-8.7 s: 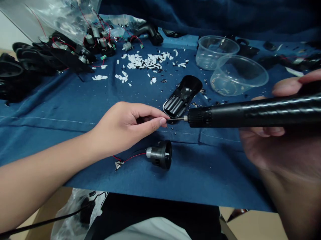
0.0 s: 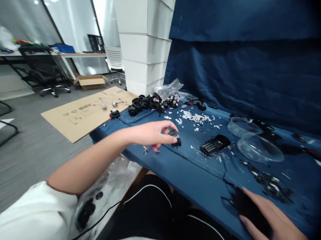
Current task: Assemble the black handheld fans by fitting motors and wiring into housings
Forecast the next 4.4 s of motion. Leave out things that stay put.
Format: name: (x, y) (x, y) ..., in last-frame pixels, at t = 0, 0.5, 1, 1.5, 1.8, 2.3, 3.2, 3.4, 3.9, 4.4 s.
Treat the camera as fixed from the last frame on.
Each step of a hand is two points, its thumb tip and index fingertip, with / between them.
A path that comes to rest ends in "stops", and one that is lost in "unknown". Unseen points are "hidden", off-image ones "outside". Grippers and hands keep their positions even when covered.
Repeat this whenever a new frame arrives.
round black motor assembly with wires: (174, 138) (189, 166) (194, 169) (194, 169) (195, 169) (194, 170) (190, 175) (189, 175) (190, 175) (193, 173)
black plastic housing cover: hidden (233, 187) (224, 162) (221, 163) (221, 168) (221, 173) (226, 166) (225, 166) (225, 163) (220, 159)
left hand: (180, 143)/(177, 134) (200, 174)/(191, 167) (204, 156)/(202, 159) (198, 155)/(199, 160) (198, 157)/(196, 157) (191, 170)/(202, 170) (194, 155)/(195, 157) (194, 152)/(194, 156) (189, 171)/(200, 169) (189, 174)/(194, 171)

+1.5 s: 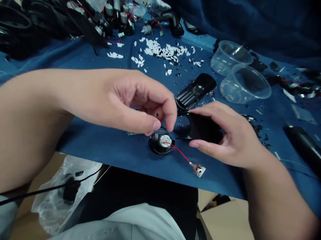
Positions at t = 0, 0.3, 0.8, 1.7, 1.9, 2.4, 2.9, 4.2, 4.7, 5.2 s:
round black motor assembly with wires: (161, 142) (162, 142) (162, 142) (157, 150) (157, 150) (157, 151) (160, 148) (161, 137) (160, 124) (159, 123)
black plastic housing cover: (203, 128) (202, 137) (200, 145) (208, 128) (206, 131) (205, 128) (204, 124) stops
left hand: (162, 128)/(167, 133) (165, 126)/(163, 124) (155, 149)/(173, 143) (160, 121)/(163, 122) (161, 116)/(162, 121) (150, 154)/(170, 143) (153, 154)/(161, 146) (159, 148)/(159, 153) (159, 118)/(168, 129) (150, 134)/(170, 119)
right hand: (186, 145)/(188, 115) (186, 154)/(186, 126) (186, 161)/(184, 132) (195, 140)/(196, 119) (193, 143)/(194, 120) (197, 141)/(196, 120) (172, 153)/(170, 147) (165, 137)/(165, 120) (185, 115)/(180, 113) (180, 118)/(169, 112)

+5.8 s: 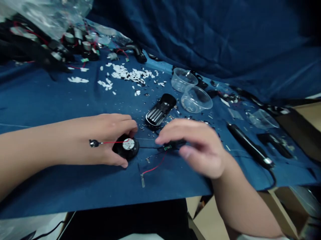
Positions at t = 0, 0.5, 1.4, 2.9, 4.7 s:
left hand: (131, 160)/(128, 143) (133, 160)/(128, 141) (121, 157)/(132, 141) (131, 153)/(133, 150) unknown
right hand: (177, 143)/(160, 137) (194, 122)/(195, 122) unknown

